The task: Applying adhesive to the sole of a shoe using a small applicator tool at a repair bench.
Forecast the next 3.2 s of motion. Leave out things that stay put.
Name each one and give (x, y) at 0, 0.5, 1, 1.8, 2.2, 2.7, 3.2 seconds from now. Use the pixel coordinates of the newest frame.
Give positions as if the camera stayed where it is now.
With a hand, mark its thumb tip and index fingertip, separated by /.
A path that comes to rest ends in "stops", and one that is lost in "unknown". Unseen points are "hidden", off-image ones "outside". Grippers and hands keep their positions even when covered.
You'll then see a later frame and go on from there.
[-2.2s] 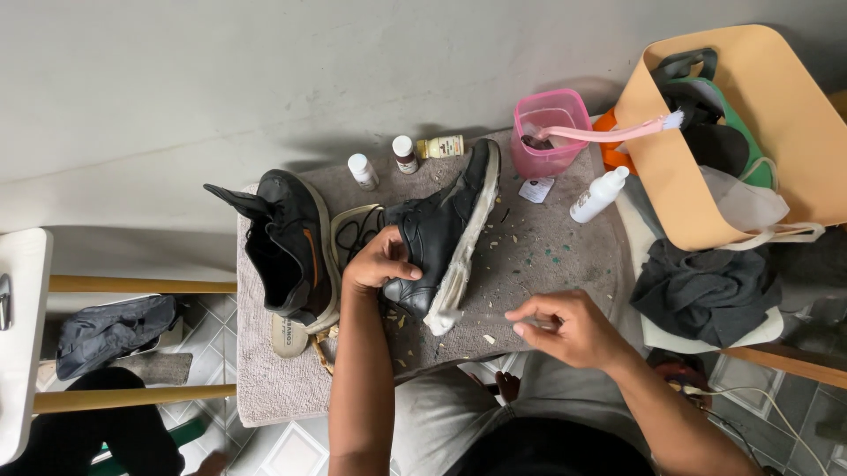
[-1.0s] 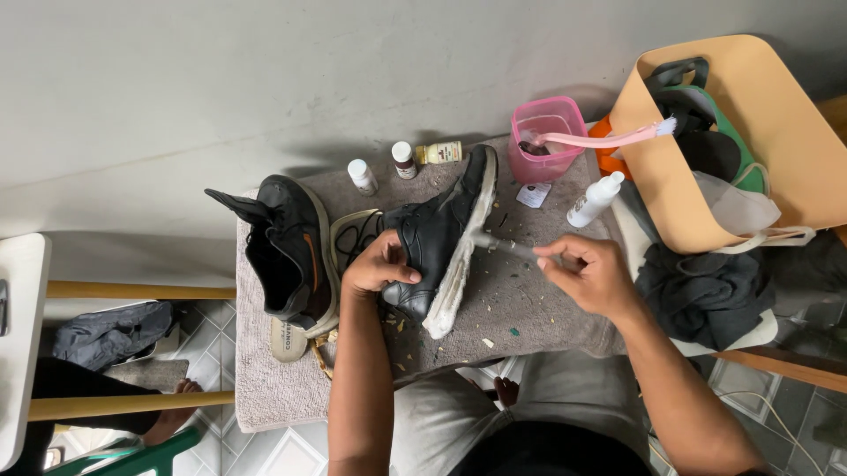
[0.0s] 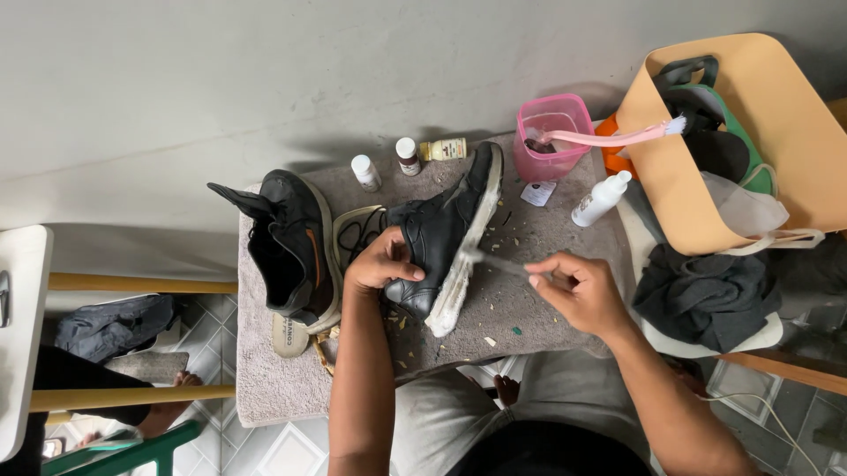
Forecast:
clear-handled toothbrush: (508, 266) (495, 306) (504, 345) (496, 324) (503, 290) (517, 255) (528, 232)
right hand: (535, 282)/(528, 272) (525, 320)/(514, 311) (504, 342)/(501, 336) (516, 334)/(508, 327) (530, 311)/(520, 301) (540, 283)/(532, 272) (551, 259)/(542, 248)

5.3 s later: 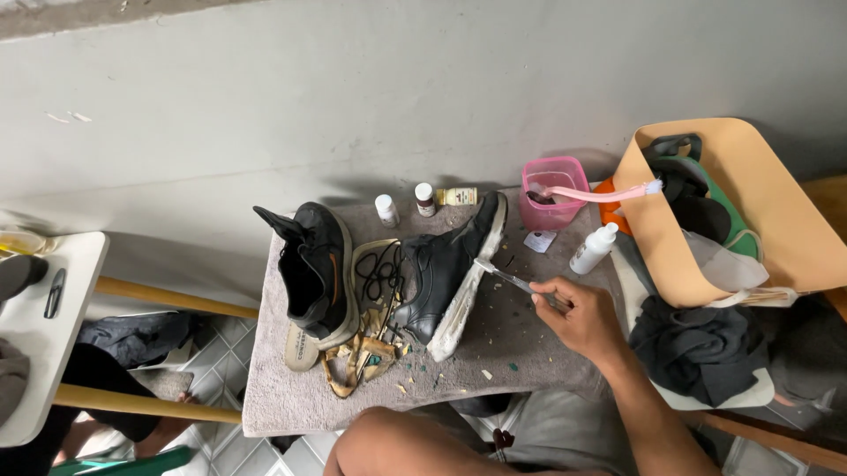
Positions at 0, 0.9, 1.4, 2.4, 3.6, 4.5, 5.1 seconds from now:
clear-handled toothbrush: (515, 280) (501, 304) (498, 300) (494, 317) (511, 272) (512, 251) (507, 226)
left hand: outside (430, 260)/(420, 255) (431, 274)/(429, 265) (420, 283)/(427, 270) (419, 284)/(428, 271) (421, 286)/(430, 273) (424, 289)/(433, 274)
right hand: (539, 297)/(533, 291) (527, 320)/(518, 314) (523, 321)/(516, 312) (515, 334)/(508, 326) (540, 284)/(531, 278) (526, 272)/(532, 270) (514, 244)/(521, 246)

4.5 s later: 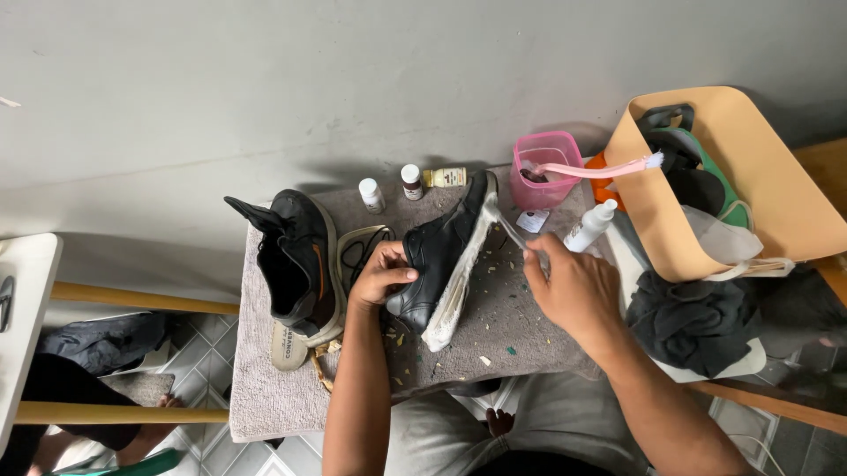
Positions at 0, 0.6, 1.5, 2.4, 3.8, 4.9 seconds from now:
clear-handled toothbrush: (512, 234) (507, 207) (506, 188) (560, 175) (512, 215) (503, 284)
right hand: (528, 255)/(534, 253) (515, 226)/(521, 228) (512, 207)/(520, 208) (574, 188)/(578, 185) (525, 245)/(532, 245) (531, 304)/(523, 296)

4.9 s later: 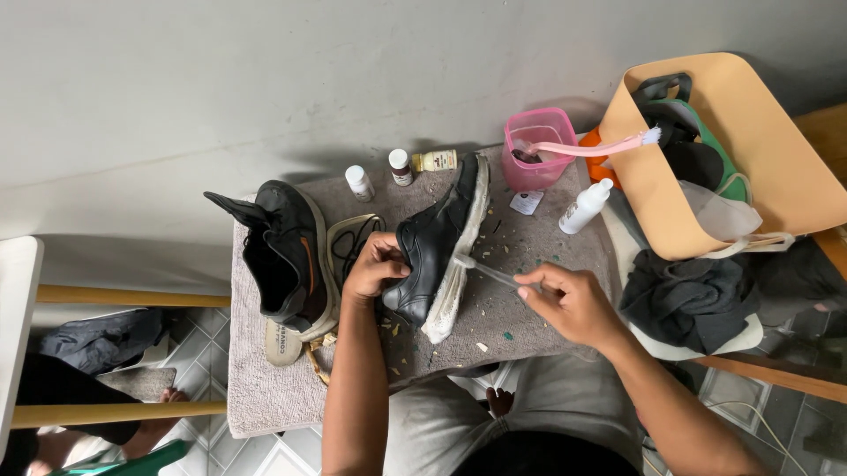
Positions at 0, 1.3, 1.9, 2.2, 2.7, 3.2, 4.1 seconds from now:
clear-handled toothbrush: (496, 275) (497, 287) (493, 293) (494, 277) (505, 242) (513, 229) (518, 223)
right hand: (525, 294)/(516, 287) (523, 305)/(515, 298) (522, 306)/(514, 299) (520, 291)/(514, 285) (534, 258)/(527, 249) (537, 247)/(531, 238) (545, 239)/(538, 232)

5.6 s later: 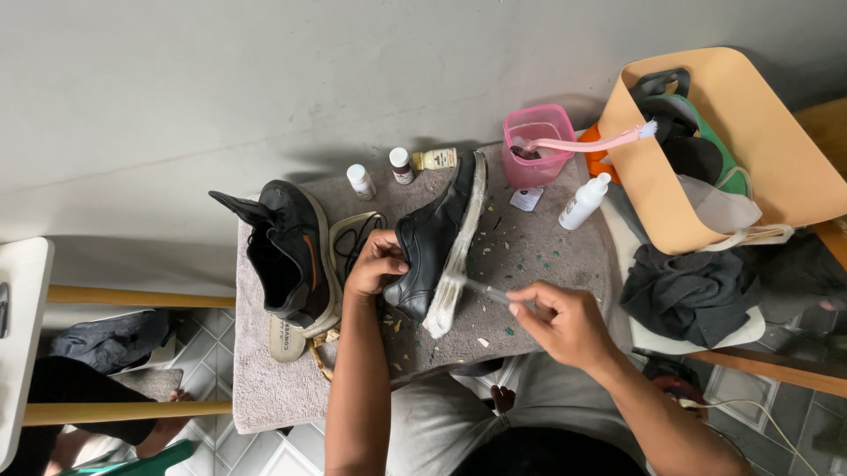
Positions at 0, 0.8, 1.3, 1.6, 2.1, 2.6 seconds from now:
clear-handled toothbrush: (491, 292) (500, 267) (492, 305) (496, 288) (487, 305) (481, 321)
right hand: (520, 312)/(508, 303) (526, 285)/(519, 276) (511, 321)/(508, 315) (518, 306)/(515, 299) (513, 321)/(508, 316) (504, 343)/(500, 335)

